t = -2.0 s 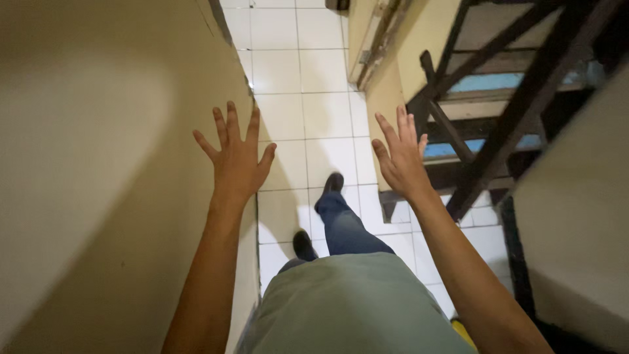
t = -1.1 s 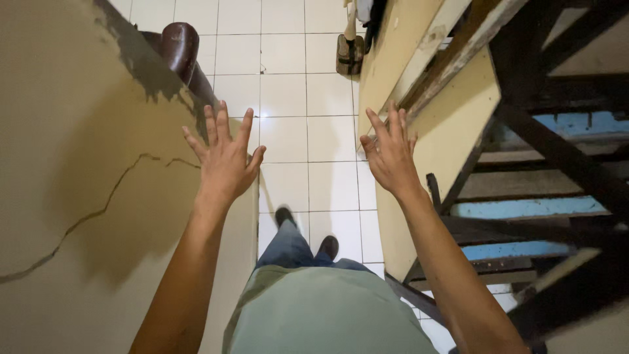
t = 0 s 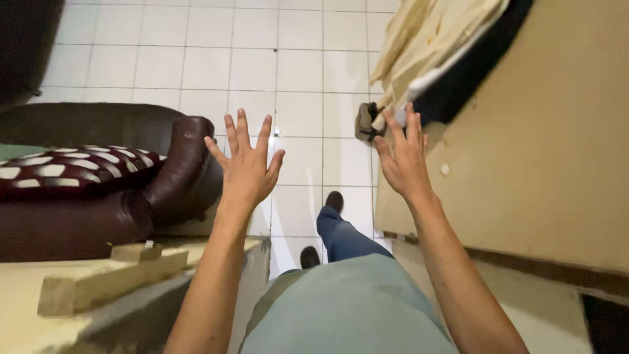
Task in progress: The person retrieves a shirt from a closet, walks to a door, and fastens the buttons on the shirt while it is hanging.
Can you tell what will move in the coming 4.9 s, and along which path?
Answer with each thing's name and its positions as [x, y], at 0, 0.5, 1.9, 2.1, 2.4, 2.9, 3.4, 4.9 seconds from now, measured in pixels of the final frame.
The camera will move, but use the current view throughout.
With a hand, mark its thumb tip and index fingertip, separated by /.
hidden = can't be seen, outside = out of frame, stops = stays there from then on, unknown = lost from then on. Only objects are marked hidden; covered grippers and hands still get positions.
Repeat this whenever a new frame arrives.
pale yellow button-up shirt: [428, 41] [428, 41] [428, 41] [428, 41] outside outside outside outside
left hand: [281, 152]/[268, 117] [304, 74]/[292, 42] outside outside outside outside outside outside
right hand: [373, 140]/[383, 114] [369, 58]/[379, 29] outside outside outside outside outside outside

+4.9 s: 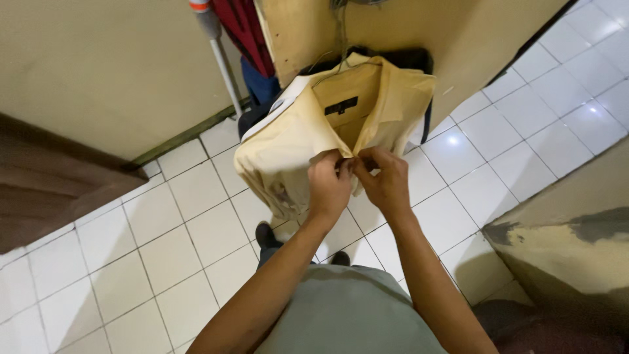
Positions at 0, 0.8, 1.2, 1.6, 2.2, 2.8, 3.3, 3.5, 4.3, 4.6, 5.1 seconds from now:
left hand: [350, 157]/[348, 154] [349, 163]/[350, 161] [352, 159]/[347, 158] [359, 155]/[353, 153] [359, 155]/[355, 154] [356, 153]/[346, 156] [368, 170]/[358, 159] [363, 173]/[360, 168] [347, 192]/[352, 185] [344, 187]/[338, 178] [358, 183]/[353, 185]
right hand: [354, 159]/[359, 156] [359, 163]/[364, 160] [360, 163]/[367, 158] [365, 154]/[369, 150] [370, 155]/[373, 149] [366, 155]/[368, 153] [382, 152]/[378, 153] [383, 155]/[378, 155] [353, 193]/[361, 190] [354, 192]/[356, 191] [367, 186]/[369, 185]

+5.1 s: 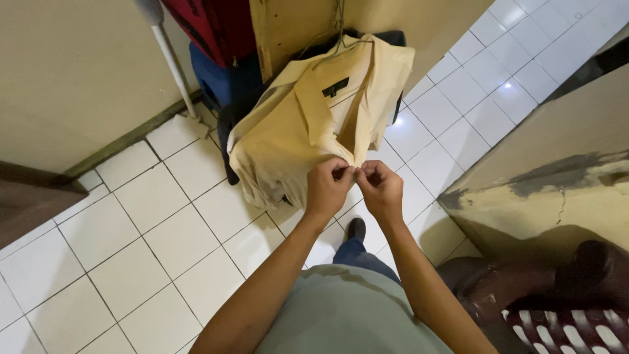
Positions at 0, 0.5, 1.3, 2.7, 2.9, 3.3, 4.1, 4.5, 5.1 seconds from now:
left hand: [353, 166]/[348, 169] [344, 171]/[343, 172] [344, 174]/[340, 175] [314, 186]/[315, 186] [323, 201]/[323, 196] [331, 197]/[330, 197] [327, 200]/[326, 197] [334, 208]/[330, 196] [324, 215]/[326, 214]
right hand: [359, 168]/[361, 168] [349, 175]/[355, 177] [347, 178]/[350, 178] [328, 200]/[327, 198] [330, 202]/[331, 201] [337, 200]/[340, 199] [334, 203]/[337, 203] [339, 197]/[335, 194] [326, 223]/[331, 221]

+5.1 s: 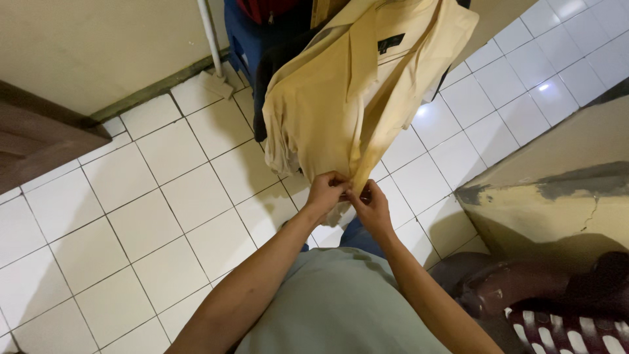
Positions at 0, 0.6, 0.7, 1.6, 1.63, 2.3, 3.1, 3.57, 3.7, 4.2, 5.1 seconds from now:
pale yellow button-up shirt: [359, 87] [359, 88] [358, 87] [353, 95] [352, 94] [357, 93] [365, 98] [362, 110] [360, 113] [360, 110] [366, 102]
left hand: [349, 183]/[350, 183] [349, 180]/[349, 179] [352, 185]/[349, 183] [344, 189]/[339, 189] [344, 189]/[339, 189] [345, 192]/[343, 195] [320, 194]/[331, 191] [325, 206]/[334, 205] [328, 208]/[336, 207] [341, 217]/[348, 207] [375, 218]/[370, 215]
right hand: [350, 190]/[355, 189] [358, 184]/[356, 183] [356, 186]/[354, 183] [349, 190]/[356, 193] [349, 189]/[356, 193] [353, 191]/[356, 188] [368, 190]/[361, 184] [357, 230]/[350, 229] [362, 234]/[355, 235] [373, 228]/[371, 223] [381, 212]/[378, 211]

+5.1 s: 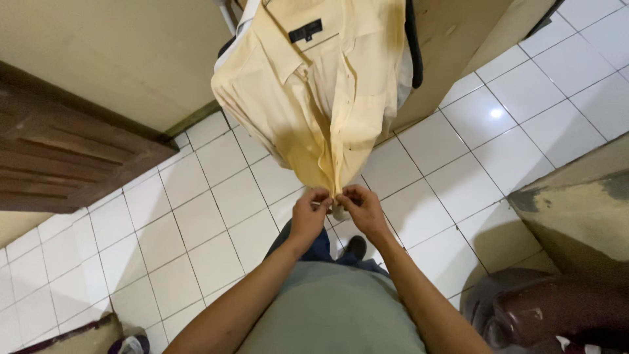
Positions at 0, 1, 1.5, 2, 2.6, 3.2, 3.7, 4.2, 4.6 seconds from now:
left hand: [330, 199]/[329, 197] [340, 192]/[342, 192] [330, 193]/[330, 192] [327, 199]/[328, 199] [325, 203]/[325, 202] [319, 191]/[324, 193] [317, 193]/[317, 194] [318, 195]/[317, 196] [289, 189]/[283, 184]
right hand: [340, 195]/[340, 194] [346, 192]/[349, 188] [336, 195]/[336, 194] [331, 199]/[334, 199] [327, 203]/[335, 200] [324, 199]/[322, 193] [325, 194]/[328, 191] [334, 192]/[338, 190] [365, 187]/[358, 198]

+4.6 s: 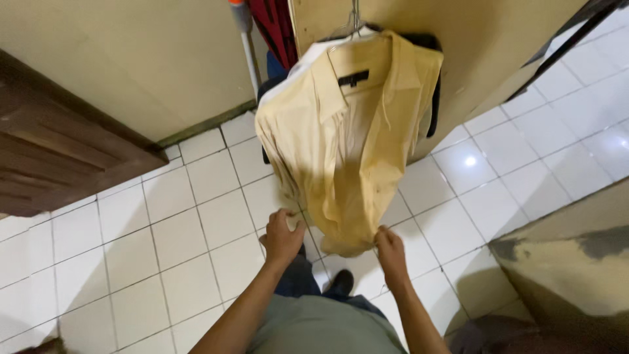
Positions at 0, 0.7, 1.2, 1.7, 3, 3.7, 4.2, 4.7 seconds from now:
pale yellow button-up shirt: [346, 133] [347, 128] [343, 108] [337, 110] [341, 117] [352, 111] [353, 118] [351, 120]
left hand: [307, 222]/[300, 216] [317, 144]/[315, 139] [278, 149]/[283, 141] [263, 152]/[261, 139] [299, 179]/[297, 171] [319, 190]/[310, 178] [321, 195]/[312, 190] [335, 207]/[324, 197]
right hand: [382, 227]/[373, 237] [361, 234]/[361, 235] [295, 154]/[296, 140] [330, 159]/[334, 153] [359, 151]/[377, 136] [338, 172]/[344, 168] [336, 179]/[341, 179] [344, 209]/[341, 207]

